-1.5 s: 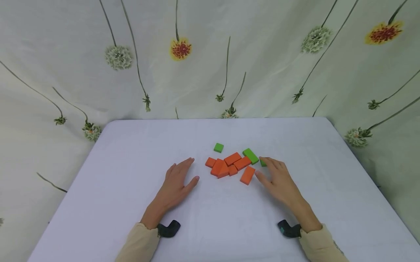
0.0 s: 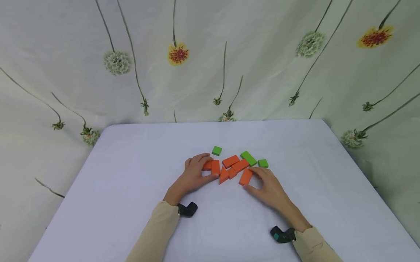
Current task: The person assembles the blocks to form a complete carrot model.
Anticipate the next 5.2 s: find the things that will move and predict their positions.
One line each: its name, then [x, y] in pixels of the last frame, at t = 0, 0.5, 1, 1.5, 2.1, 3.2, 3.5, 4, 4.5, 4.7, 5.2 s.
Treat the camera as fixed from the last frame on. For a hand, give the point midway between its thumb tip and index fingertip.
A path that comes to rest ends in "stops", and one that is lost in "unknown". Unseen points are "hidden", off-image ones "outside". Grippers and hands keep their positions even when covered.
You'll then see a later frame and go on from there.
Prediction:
orange rectangular block: [215, 168] [213, 168] [206, 170] [204, 182] [208, 191] stops
orange rectangular block: [245, 177] [246, 177] [244, 177] [241, 180] [228, 191] [217, 191] stops
left hand: [207, 167] [205, 169] [199, 169] [197, 181] [202, 191] stops
right hand: [239, 177] [239, 177] [237, 177] [233, 179] [219, 190] [210, 191] [209, 191] [210, 190] [225, 173] [230, 170] [233, 170]

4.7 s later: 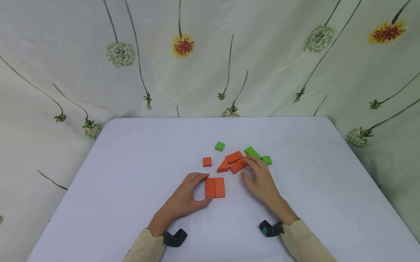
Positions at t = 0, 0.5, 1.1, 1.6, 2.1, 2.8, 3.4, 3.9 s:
orange rectangular block: [244, 162] [245, 162] [247, 164] [247, 165] [243, 169] [235, 178] [230, 187] [229, 187]
right hand: [234, 166] [236, 167] [237, 169] [239, 166] [235, 168] [227, 178] [222, 188] [221, 188]

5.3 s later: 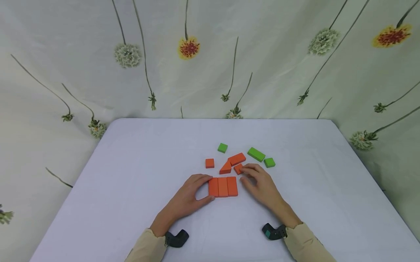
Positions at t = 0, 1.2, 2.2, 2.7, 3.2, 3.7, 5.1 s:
small orange square block: [239, 169] [233, 183] [220, 203] stops
right hand: [232, 174] [225, 184] [213, 204] [213, 205] [215, 190] [216, 173] [205, 164]

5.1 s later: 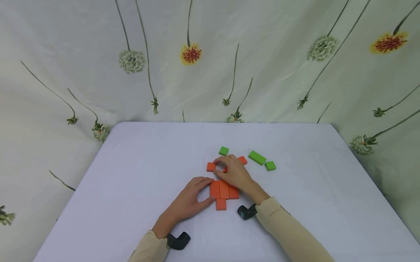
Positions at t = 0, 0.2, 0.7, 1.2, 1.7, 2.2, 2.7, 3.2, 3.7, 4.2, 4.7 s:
small orange square block: [211, 167] [211, 167] [215, 169] [221, 176] [228, 190] [232, 200] [231, 204] stops
right hand: [206, 167] [207, 167] [210, 169] [217, 177] [223, 190] [226, 198] [226, 203] [225, 204] [227, 197] [233, 171] [233, 162]

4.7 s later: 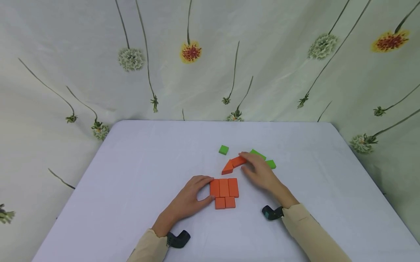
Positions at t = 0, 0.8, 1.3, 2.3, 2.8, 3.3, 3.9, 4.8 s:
orange rectangular block: [239, 161] [244, 165] [242, 174] [228, 210] [226, 213] stops
right hand: [233, 161] [238, 166] [236, 176] [222, 211] [222, 214] [222, 214] [223, 190] [222, 168]

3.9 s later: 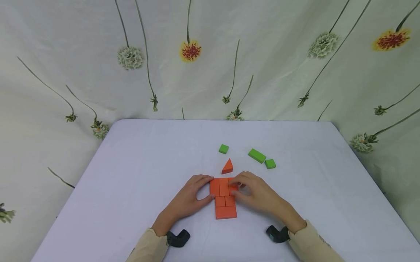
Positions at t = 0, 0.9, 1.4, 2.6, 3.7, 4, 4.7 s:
orange triangular block: [228, 167] [228, 168] [231, 167] [235, 181] [228, 214] [224, 222] [224, 223]
right hand: [222, 189] [221, 168] [224, 168] [227, 182] [217, 215] [214, 222] [214, 225]

